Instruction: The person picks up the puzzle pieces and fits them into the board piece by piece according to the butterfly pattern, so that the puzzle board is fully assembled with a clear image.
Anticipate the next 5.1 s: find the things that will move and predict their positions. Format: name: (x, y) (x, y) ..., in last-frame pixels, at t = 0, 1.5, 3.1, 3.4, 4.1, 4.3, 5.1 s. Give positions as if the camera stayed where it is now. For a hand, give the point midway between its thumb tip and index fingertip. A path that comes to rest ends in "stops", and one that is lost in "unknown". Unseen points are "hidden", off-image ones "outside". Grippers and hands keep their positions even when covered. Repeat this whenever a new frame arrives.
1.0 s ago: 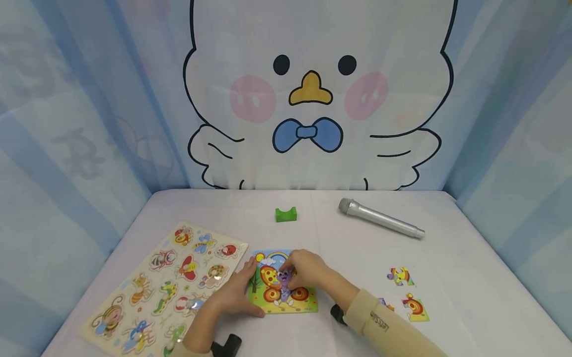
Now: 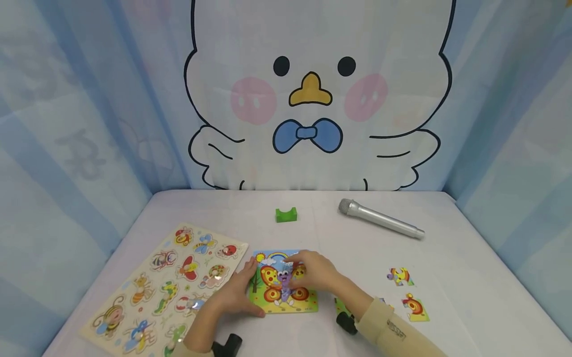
yellow spotted wing puzzle piece: (400, 277) (400, 277) (398, 274) (391, 274) (360, 271) (349, 270) (307, 273)
right hand: (288, 272) (377, 263) (400, 276) (393, 276) (363, 272) (352, 272) (312, 276)

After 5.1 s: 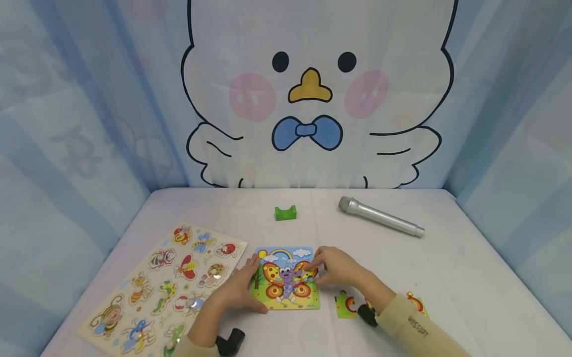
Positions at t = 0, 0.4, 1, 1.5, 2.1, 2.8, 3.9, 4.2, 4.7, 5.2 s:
green corner puzzle piece: (346, 305) (346, 305) (346, 305) (346, 305) (346, 305) (346, 305) (344, 308) (344, 307) (341, 307) (328, 302)
right hand: (312, 275) (304, 277) (303, 277) (303, 279) (302, 275) (316, 279) (343, 304) (342, 304) (343, 305) (331, 301)

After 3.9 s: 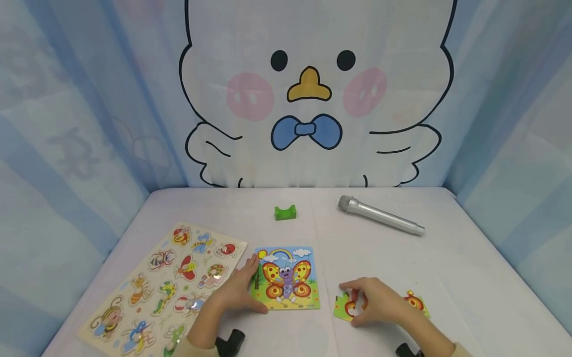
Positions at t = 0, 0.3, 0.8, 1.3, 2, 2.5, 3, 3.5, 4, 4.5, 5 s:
green corner puzzle piece: (345, 307) (345, 306) (341, 306) (329, 302) (286, 292) (268, 289) stops
right hand: (344, 303) (343, 303) (343, 304) (331, 301) (289, 292) (272, 292) (267, 292) (267, 291) (268, 294) (277, 299) (302, 288)

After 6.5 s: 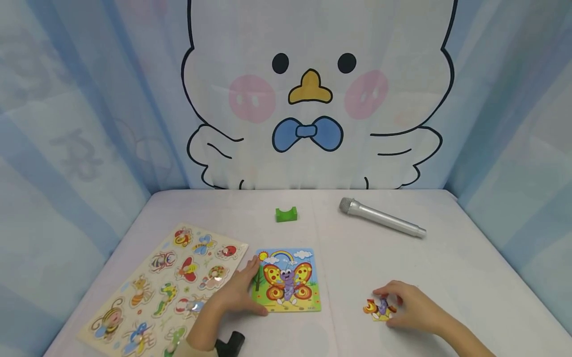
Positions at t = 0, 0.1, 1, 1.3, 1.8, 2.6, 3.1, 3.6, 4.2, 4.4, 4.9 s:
purple butterfly body puzzle piece: (379, 309) (379, 309) (378, 309) (374, 304) (352, 291) (303, 288) (293, 287) stops
right hand: (377, 307) (379, 307) (379, 307) (373, 303) (350, 291) (305, 288) (291, 290) (289, 291) (288, 288) (289, 285) (303, 280)

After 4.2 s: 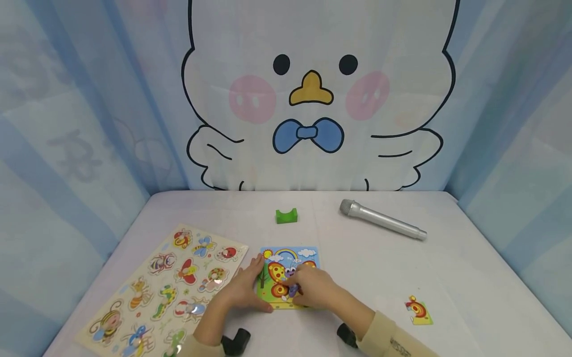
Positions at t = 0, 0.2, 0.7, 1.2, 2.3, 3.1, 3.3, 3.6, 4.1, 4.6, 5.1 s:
orange wing corner puzzle piece: (418, 311) (418, 311) (418, 311) (418, 311) (418, 311) (418, 311) (418, 311) (417, 312) (412, 310) (392, 304) (368, 297)
right hand: (289, 291) (290, 288) (303, 282) (322, 279) (388, 288) (412, 310) (414, 310) (413, 309) (409, 310) (391, 303) (367, 295)

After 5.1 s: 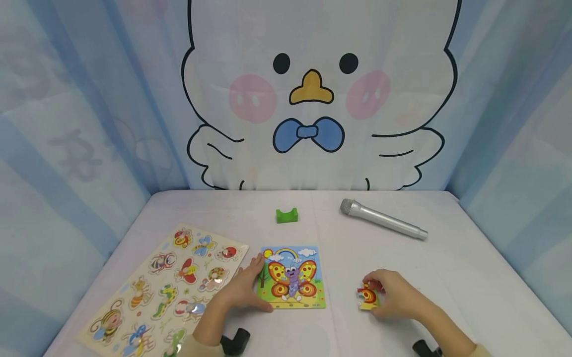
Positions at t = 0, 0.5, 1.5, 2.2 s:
orange wing corner puzzle piece: (368, 297) (338, 291) (309, 289) (308, 290)
right hand: (367, 295) (337, 290) (309, 292) (307, 291)

